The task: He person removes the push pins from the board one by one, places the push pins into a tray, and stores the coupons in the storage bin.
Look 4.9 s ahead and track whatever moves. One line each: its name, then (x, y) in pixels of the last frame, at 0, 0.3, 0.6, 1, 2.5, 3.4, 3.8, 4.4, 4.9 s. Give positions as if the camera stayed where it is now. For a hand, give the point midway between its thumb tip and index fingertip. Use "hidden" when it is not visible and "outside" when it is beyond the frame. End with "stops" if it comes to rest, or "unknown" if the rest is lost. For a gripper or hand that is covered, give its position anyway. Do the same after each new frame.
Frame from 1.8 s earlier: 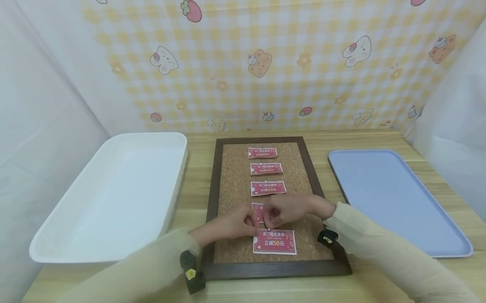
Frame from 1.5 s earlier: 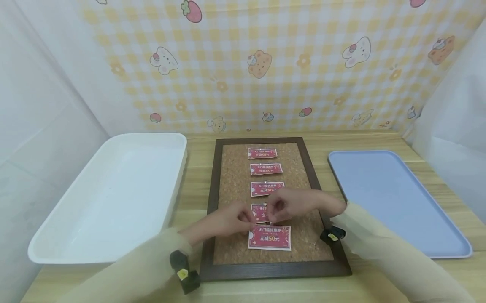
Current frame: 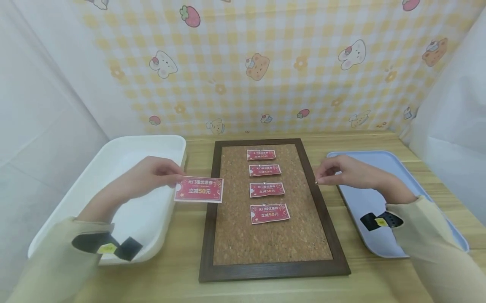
pink coupon: (199, 189) (185, 184) (172, 181) (155, 173) (134, 193) (134, 200) stops
small metal push pin: (316, 183) (328, 179) (338, 175) (351, 170) (376, 181) (374, 185) stops
left hand: (180, 180) (164, 174) (151, 171) (133, 163) (116, 187) (118, 197) (115, 194) (117, 178) (151, 169)
right hand: (317, 183) (328, 179) (338, 175) (352, 170) (378, 183) (375, 187) (376, 185) (363, 174) (331, 170)

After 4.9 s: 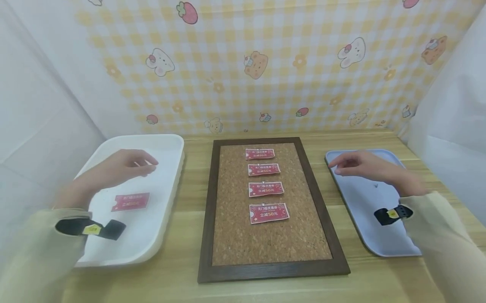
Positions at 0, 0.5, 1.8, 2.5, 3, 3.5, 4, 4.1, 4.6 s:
left hand: (149, 169) (201, 177) (250, 207) stops
right hand: (331, 170) (293, 181) (262, 200) stops

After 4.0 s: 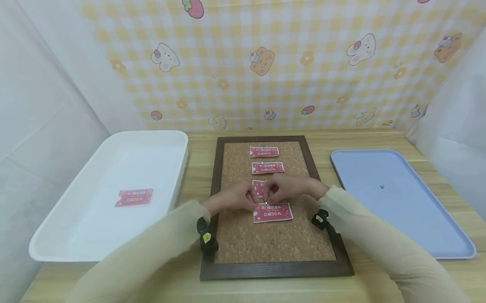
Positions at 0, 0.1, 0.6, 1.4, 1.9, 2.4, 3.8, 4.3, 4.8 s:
pink coupon: (273, 212) (273, 212) (273, 212) (273, 212) (272, 213) (269, 213) (215, 189) (193, 187) (173, 183)
small metal push pin: (267, 203) (266, 203) (267, 203) (267, 203) (269, 202) (273, 196) (315, 182) (335, 179) (353, 177)
left hand: (253, 208) (253, 208) (253, 208) (252, 207) (254, 206) (253, 204) (195, 178) (173, 173) (151, 173)
right hand: (264, 202) (264, 202) (265, 202) (266, 202) (267, 202) (272, 194) (315, 181) (336, 177) (354, 176)

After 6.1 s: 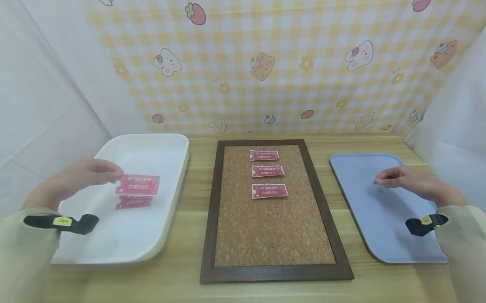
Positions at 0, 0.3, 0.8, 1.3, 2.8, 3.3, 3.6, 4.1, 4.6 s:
left hand: (116, 175) (114, 177) (116, 176) (118, 179) (113, 173) (135, 160) (161, 160) (199, 163) (234, 171)
right hand: (376, 183) (378, 184) (379, 182) (377, 186) (378, 177) (356, 168) (337, 169) (305, 171) (282, 174)

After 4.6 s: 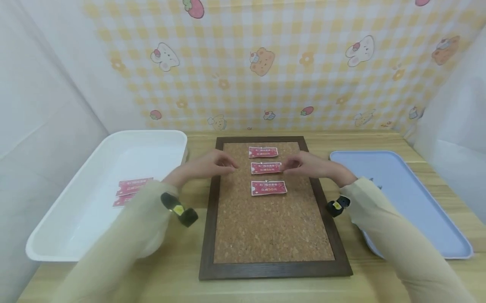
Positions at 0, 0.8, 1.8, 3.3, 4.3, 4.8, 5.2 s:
left hand: (233, 169) (251, 182) (251, 184) (252, 184) (252, 183) (253, 181) (253, 179)
right hand: (281, 171) (263, 175) (264, 180) (265, 180) (266, 180) (268, 177) (271, 172)

